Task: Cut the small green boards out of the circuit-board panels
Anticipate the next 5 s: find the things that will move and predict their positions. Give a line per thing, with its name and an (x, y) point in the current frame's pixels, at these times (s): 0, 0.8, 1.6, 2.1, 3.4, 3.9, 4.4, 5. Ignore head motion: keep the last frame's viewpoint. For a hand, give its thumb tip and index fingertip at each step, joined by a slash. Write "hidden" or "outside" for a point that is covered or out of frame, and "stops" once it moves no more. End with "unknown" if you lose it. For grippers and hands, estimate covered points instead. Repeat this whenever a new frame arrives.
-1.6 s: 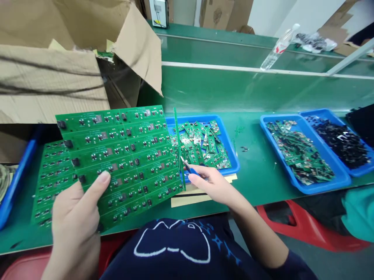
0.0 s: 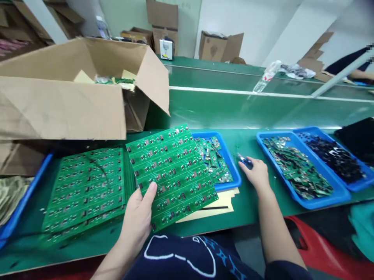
green circuit-board panel: (172, 176) (204, 174) (193, 171) (195, 166) (184, 160) stops
narrow green circuit-board section: hidden hidden hidden hidden (203, 166) (222, 161) (215, 158) (217, 165)
left hand: (159, 181)/(160, 183) (182, 183)/(175, 175) (181, 176)/(175, 178) (181, 178)/(170, 186) (196, 165)/(191, 172) (194, 163)/(176, 164) (215, 161)/(208, 169) (221, 159)/(204, 163)
right hand: (240, 163)/(247, 159) (226, 177)/(219, 168) (204, 168)/(204, 167) (207, 166)/(207, 163) (218, 162)/(213, 157) (216, 162)/(216, 157) (223, 154)/(216, 161) (223, 154)/(224, 149)

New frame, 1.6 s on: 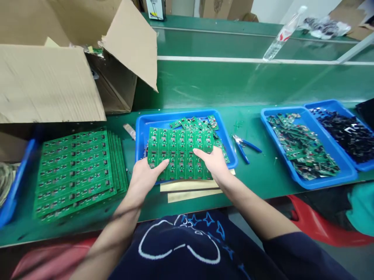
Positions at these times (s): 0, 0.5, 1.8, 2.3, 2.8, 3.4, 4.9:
green circuit-board panel: (180, 154) (179, 149) (162, 142) stops
narrow green circuit-board section: hidden hidden (190, 149) (213, 142) (206, 139) (208, 146) (208, 155)
left hand: (168, 160)/(164, 161) (166, 162)/(154, 170) (180, 148)/(176, 155) (182, 145)/(163, 147) (205, 142)/(198, 151) (212, 140)/(194, 145) (207, 146)/(199, 153)
right hand: (194, 150)/(196, 148) (196, 148)/(197, 145) (207, 143)/(204, 137) (205, 143)/(207, 137) (213, 135)/(207, 142) (215, 134)/(218, 129) (210, 145)/(211, 153)

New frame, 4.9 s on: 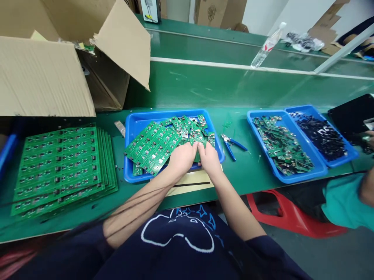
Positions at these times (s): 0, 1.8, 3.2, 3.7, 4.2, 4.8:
green circuit-board panel: (153, 147) (171, 148) (173, 148) (171, 148) hidden hidden
green circuit-board section: hidden hidden hidden hidden (198, 145) (189, 149)
left hand: (196, 144)/(189, 152) (167, 148)/(162, 149) (152, 140)/(157, 147) (161, 147)/(161, 151) unknown
right hand: (199, 144)/(200, 151) (178, 149)/(185, 143) (187, 136)/(186, 137) (181, 145)/(186, 148) (203, 137)/(204, 139) (197, 137)/(196, 144)

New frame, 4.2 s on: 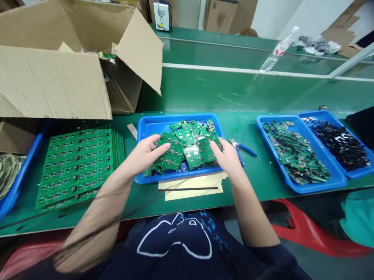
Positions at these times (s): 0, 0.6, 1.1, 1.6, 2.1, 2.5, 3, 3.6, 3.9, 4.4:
green circuit-board section: (207, 149) (199, 153) (199, 151) (196, 152) (197, 150) (194, 151) hidden hidden hidden hidden
narrow green circuit-board section: hidden hidden hidden hidden hidden hidden (182, 140) (180, 141) (182, 143) (195, 140)
right hand: (213, 141)/(213, 143) (207, 141)/(205, 148) (206, 141)/(208, 145) (201, 141)/(197, 143) (199, 141)/(200, 145) (203, 137)/(205, 131) (194, 150)/(197, 141) (193, 139)/(197, 138) (191, 142)/(195, 142) (202, 138)/(203, 140)

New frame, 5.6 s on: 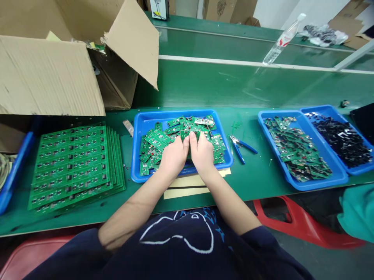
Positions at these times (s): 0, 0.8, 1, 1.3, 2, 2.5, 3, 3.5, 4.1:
left hand: (189, 138)/(183, 145) (169, 132)/(157, 132) (163, 136)/(151, 136) (164, 126)/(155, 138) (171, 134)/(166, 139) (164, 138)/(158, 140) (191, 140)/(193, 145) (184, 137)/(181, 144) (179, 134)/(177, 146)
right hand: (191, 133)/(192, 141) (194, 130)/(199, 124) (185, 134)/(187, 131) (166, 134)/(166, 137) (172, 132)/(176, 136) (205, 149)/(205, 141) (208, 132)/(207, 137) (196, 133)/(199, 143) (198, 133)/(201, 128)

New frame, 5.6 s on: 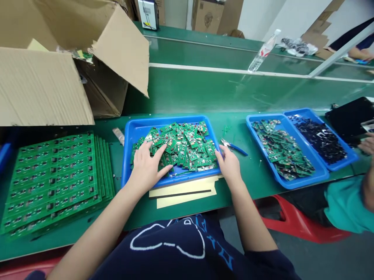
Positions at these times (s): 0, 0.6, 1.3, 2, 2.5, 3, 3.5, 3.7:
thin black adhesive strip: (181, 194) (181, 194) (189, 194) (196, 194) (258, 180) (188, 145) (183, 156) (180, 150)
small green circuit board: hidden hidden hidden hidden (170, 162) (183, 144) (176, 170) (179, 172)
left hand: (169, 165)/(164, 147) (166, 183)/(167, 174) (138, 201)/(144, 197) (140, 209)/(151, 198) (163, 170)/(167, 164) (179, 154)/(180, 153) (180, 166)/(179, 158) (182, 163)/(177, 163)
right hand: (217, 152)/(218, 147) (221, 165)/(226, 155) (149, 203)/(145, 200) (218, 189)/(217, 190) (267, 170)/(271, 165) (183, 153)/(192, 141) (185, 165)/(185, 154) (196, 160)/(192, 152)

